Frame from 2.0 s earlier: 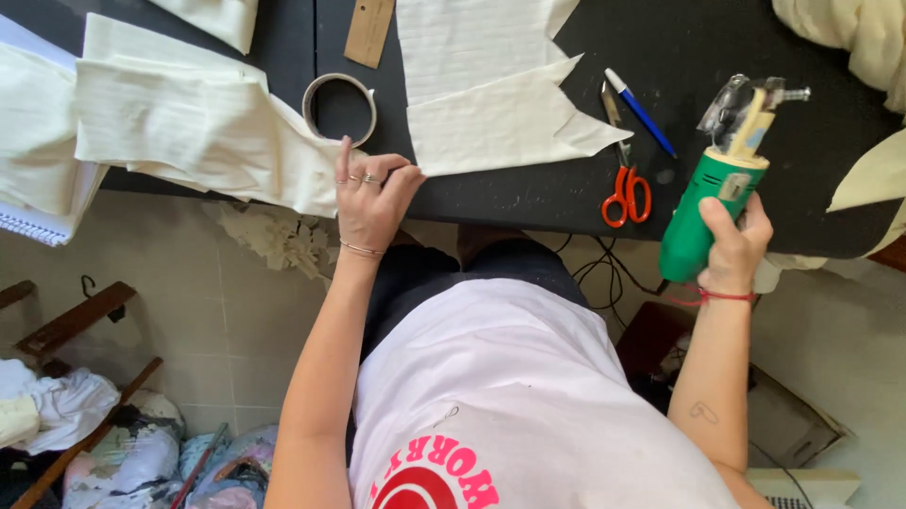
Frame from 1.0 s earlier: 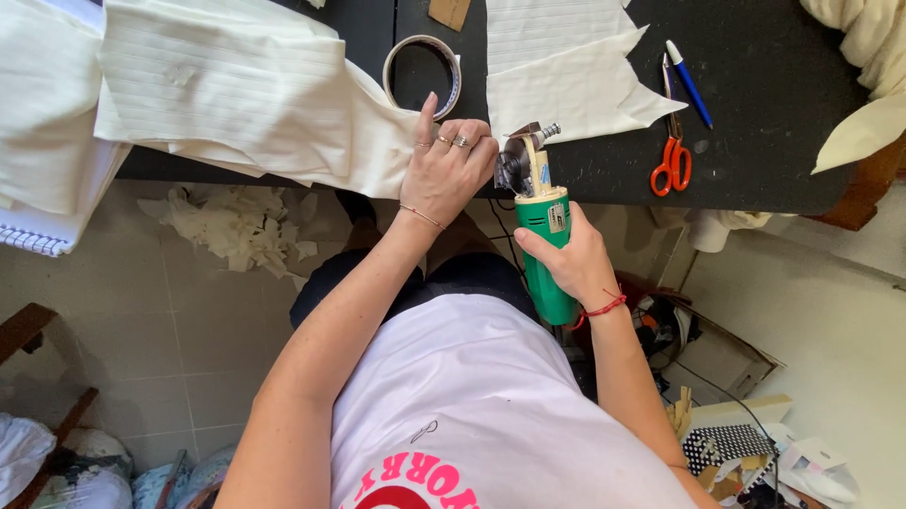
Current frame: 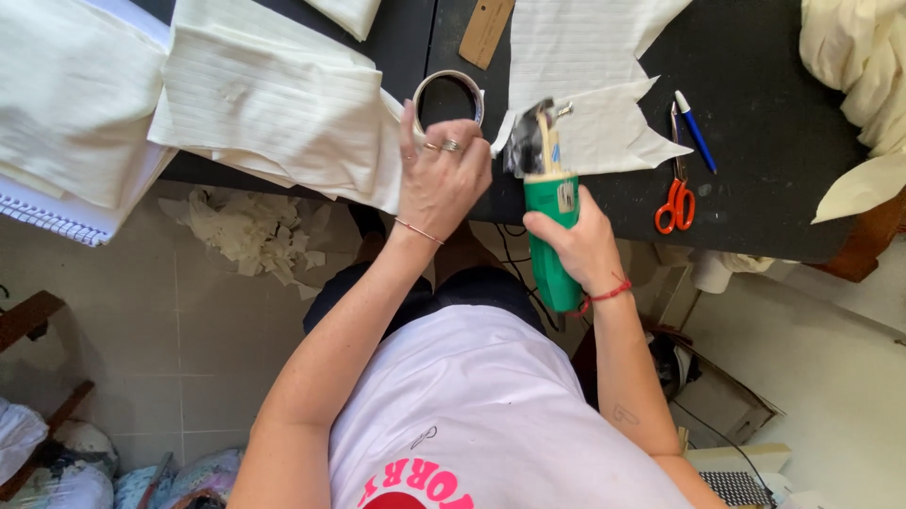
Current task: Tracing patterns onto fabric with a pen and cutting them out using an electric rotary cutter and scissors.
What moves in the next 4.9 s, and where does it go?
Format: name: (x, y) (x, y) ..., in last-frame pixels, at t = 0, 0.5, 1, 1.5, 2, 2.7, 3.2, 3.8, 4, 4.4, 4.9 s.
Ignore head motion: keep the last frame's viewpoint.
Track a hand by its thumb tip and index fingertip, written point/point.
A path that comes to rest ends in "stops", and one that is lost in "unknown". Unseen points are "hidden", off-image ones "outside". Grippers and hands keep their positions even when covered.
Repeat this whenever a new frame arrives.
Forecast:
green electric rotary cutter: (551, 202) (579, 250) (577, 237) (579, 201) (581, 202) (606, 244) (604, 225) (608, 184) (610, 167) (623, 274) (639, 236)
left hand: (481, 141)/(473, 155) (528, 193)/(544, 172) (525, 201)/(540, 173) (523, 201)/(539, 173) (522, 202)/(536, 175) (546, 200)/(566, 173) (545, 201)/(562, 175) (543, 202)/(559, 175) (543, 203)/(559, 175) (545, 202)/(560, 174) (576, 210)/(592, 167)
right hand: (520, 217)/(550, 210) (549, 263)/(576, 255) (547, 244)/(576, 240) (545, 206)/(577, 206) (550, 220)/(580, 209) (575, 252)/(602, 249) (575, 235)/(603, 231) (575, 194)/(603, 190) (572, 180)/(600, 175) (588, 292)/(609, 278) (621, 243)/(631, 232)

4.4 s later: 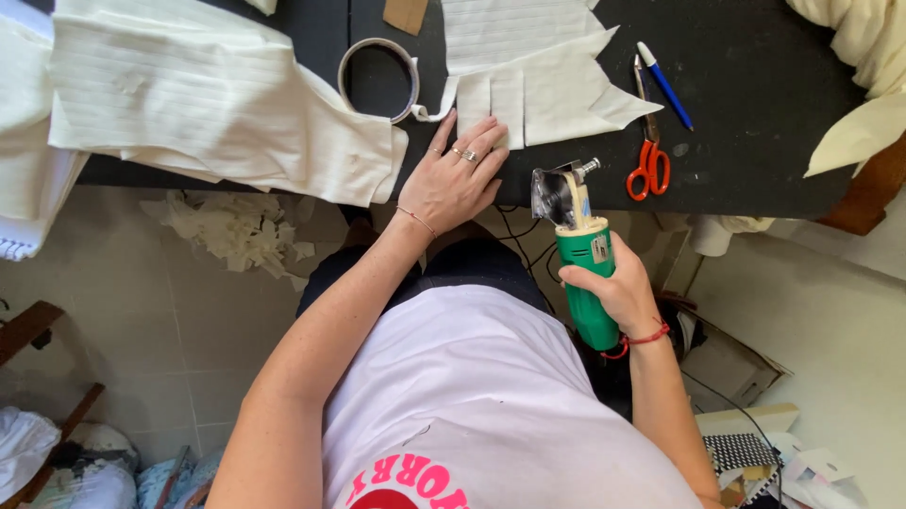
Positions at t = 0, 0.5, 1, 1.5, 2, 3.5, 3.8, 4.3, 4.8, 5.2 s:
green electric rotary cutter: (583, 249) (599, 206) (595, 184) (592, 156) (595, 185) (631, 165) (631, 146) (661, 113) (679, 59) (662, 52)
left hand: (498, 177)/(508, 146) (533, 183)/(545, 135) (533, 181)/(542, 140) (529, 182)/(540, 142) (526, 181)/(545, 137) (567, 176)/(581, 135) (562, 175)/(584, 134) (564, 177)/(582, 138) (572, 167)/(576, 145) (572, 167)/(573, 144)
right hand: (546, 271)/(572, 253) (578, 216)/(593, 202) (573, 194)/(586, 178) (569, 162)/(580, 154) (564, 209)/(593, 193) (608, 175)/(618, 164) (592, 162)/(620, 148) (644, 148)/(664, 114) (697, 98)/(680, 55) (681, 92)/(663, 45)

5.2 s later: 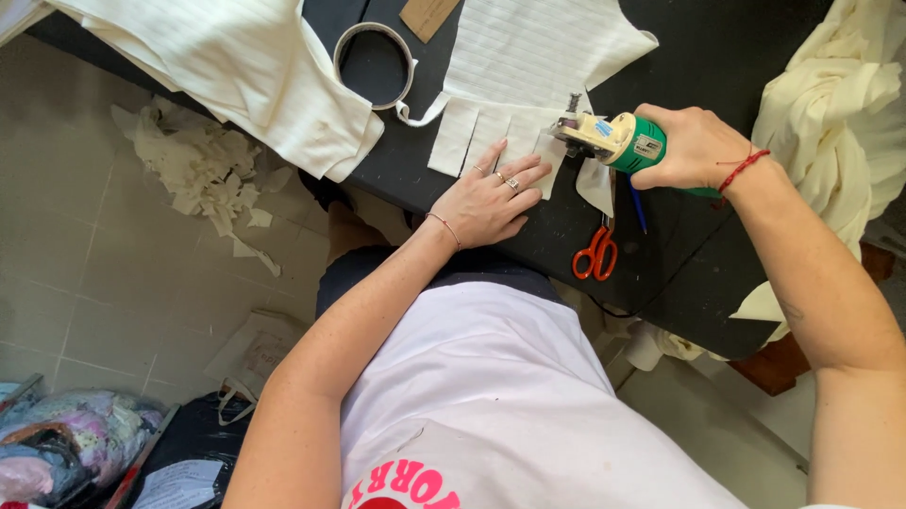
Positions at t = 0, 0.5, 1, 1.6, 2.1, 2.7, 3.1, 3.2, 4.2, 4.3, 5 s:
green electric rotary cutter: (633, 143) (602, 128) (574, 117) (551, 106) (527, 99) (541, 105) (672, 220) (687, 244) (709, 255) stops
orange-handled scissors: (600, 236) (600, 236) (600, 236) (600, 236) (600, 236) (600, 236) (600, 236) (600, 236) (632, 228) (643, 240) (576, 211)
small white fabric rectangle: hidden hidden hidden hidden hidden (457, 137) (462, 116) (470, 116) (492, 102) (479, 86) outside
left hand: (525, 216)/(531, 193) (522, 215)/(531, 193) (524, 215)/(529, 191) (484, 176)/(486, 169) (485, 174)/(488, 167) (488, 185)/(493, 166) (497, 184)/(498, 161) (479, 146)/(489, 149) (509, 109)/(500, 98) (497, 89)/(500, 80) (503, 14)/(526, 6)
right hand: (638, 183)/(636, 138) (608, 171)/(607, 121) (581, 159)/(580, 108) (560, 149)/(561, 100) (535, 143)/(543, 94) (562, 155)/(570, 106) (651, 256)/(669, 207) (660, 267)/(698, 239) (605, 271)/(622, 238) (617, 282)/(621, 244) (573, 273)/(519, 247)

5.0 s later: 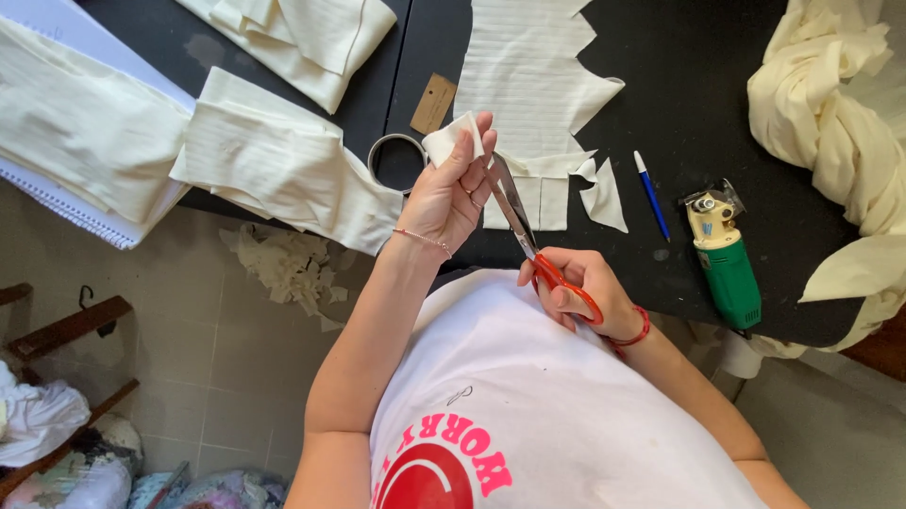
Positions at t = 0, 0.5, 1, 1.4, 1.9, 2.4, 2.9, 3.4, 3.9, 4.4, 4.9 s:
orange-handled scissors: (535, 254) (540, 218) (578, 208) (582, 203) (644, 197) (631, 206) (586, 247) (581, 234) (583, 220) (649, 209) (656, 218)
small white fabric rectangle: (453, 140) (499, 151) (557, 135) (568, 151) (543, 122) stops
small white fabric rectangle: (495, 209) (495, 209) (495, 209) (495, 209) (495, 209) (503, 204) (537, 133) (561, 152) (570, 169) (539, 130) (536, 112)
left hand: (465, 133)/(483, 118) (507, 154)/(517, 147) (550, 142)/(539, 139) (562, 164)/(548, 162) (492, 189)/(490, 177) (493, 222)/(490, 206) (535, 138)/(532, 137) (555, 163)/(544, 153) (556, 189)/(543, 174) (507, 137)/(500, 103) (525, 205)/(525, 180)
right hand: (552, 297)/(523, 284) (572, 269)/(527, 247) (605, 250)/(550, 230) (588, 239)/(560, 226) (648, 231)/(609, 217) (632, 235)/(598, 224) (617, 292)/(569, 275) (607, 278)/(558, 255) (607, 265)/(560, 244) (655, 241)/(618, 237) (658, 251)/(624, 239)

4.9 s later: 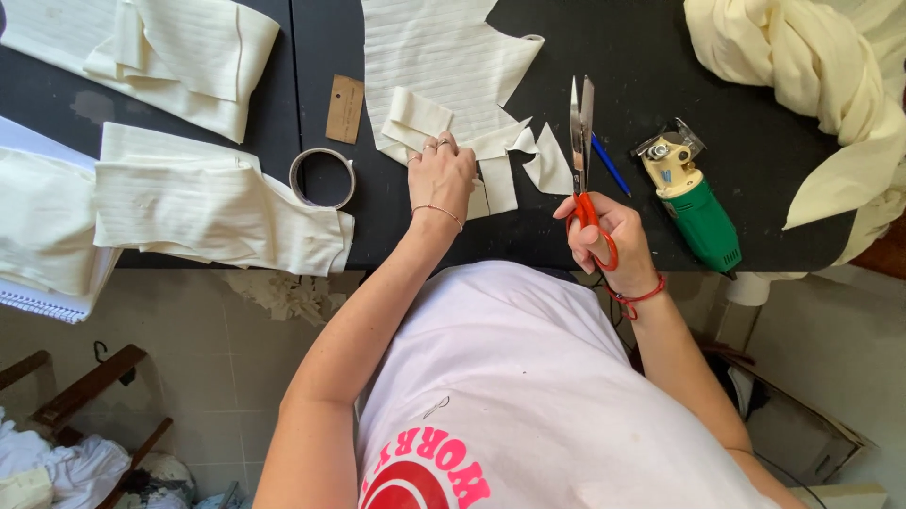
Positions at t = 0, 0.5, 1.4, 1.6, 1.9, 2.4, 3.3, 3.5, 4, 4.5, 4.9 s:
orange-handled scissors: (582, 189) (536, 226) (518, 241) (517, 239) (506, 222) (516, 205) (604, 176) (601, 184) (540, 231) (538, 218) (548, 205)
small white fabric rectangle: (476, 195) (449, 149) (411, 138) (418, 140) (442, 160) (459, 169) (420, 112) stops
small white fabric rectangle: (500, 184) (500, 184) (500, 184) (500, 184) (500, 184) (500, 184) (500, 184) (521, 187) (459, 114) (483, 144) (485, 163)
left hand: (470, 189)/(462, 163) (455, 151)/(436, 136) (421, 135)/(424, 112) (428, 139)/(428, 116) (460, 162)/(452, 133) (477, 176)/(467, 147) (505, 157)/(511, 157) (505, 184)/(509, 179) (467, 113)/(455, 91) (502, 145)/(490, 113) (506, 166)/(495, 137)
right hand: (585, 227)/(560, 214) (566, 274)/(522, 253) (549, 289)/(507, 271) (546, 286)/(506, 268) (549, 275)/(483, 246) (540, 258)/(495, 228) (620, 217)/(574, 199) (620, 224)/(576, 207) (574, 274)/(532, 260) (575, 262)/(522, 243) (548, 251)/(533, 226)

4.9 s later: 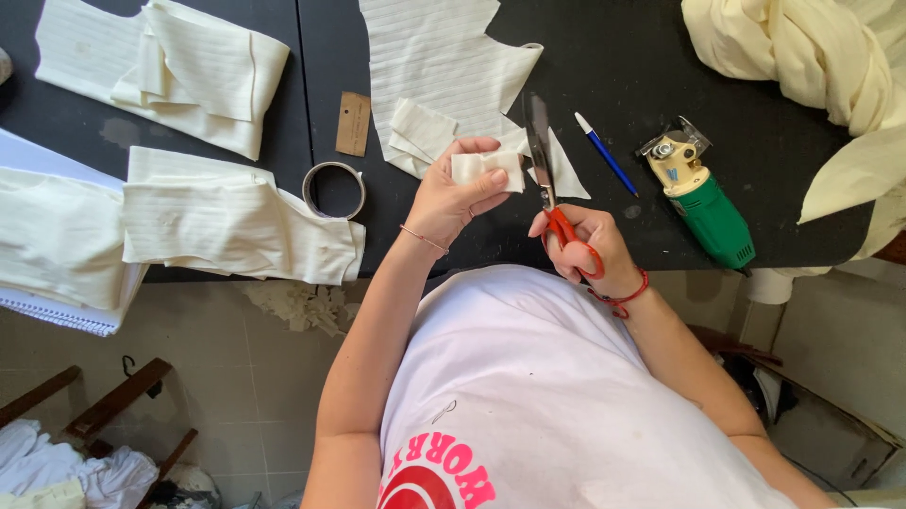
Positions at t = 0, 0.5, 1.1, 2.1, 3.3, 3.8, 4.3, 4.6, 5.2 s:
small white fabric rectangle: (423, 126) hidden hidden hidden hidden hidden hidden (370, 157) (385, 159)
small white fabric rectangle: (487, 171) (425, 128) (425, 128) (394, 125) (426, 131) (430, 142) (395, 153) (420, 146) (464, 105)
long white ribbed fabric panel: (163, 113) (163, 113) (163, 113) (97, 93) (125, 67) outside stops
folded white fabric piece: (205, 65) (205, 65) (205, 65) (174, 53) (330, 135) (226, 87) (168, 72) stops
left hand: (507, 173)/(496, 146) (381, 113)/(368, 76) (338, 264)/(336, 253) (127, 79)/(111, 66) (287, 127)/(255, 122) (191, 90)/(154, 90) (344, 149)/(340, 100) (400, 145)/(404, 132) (428, 170)/(432, 138)
right hand: (552, 254)/(537, 231) (565, 256)/(562, 221) (478, 192)/(476, 174) (411, 128)/(408, 123) (439, 132)/(439, 122) (445, 143)/(443, 138) (399, 142)/(408, 133) (426, 130)/(439, 124) (463, 94)/(474, 86)

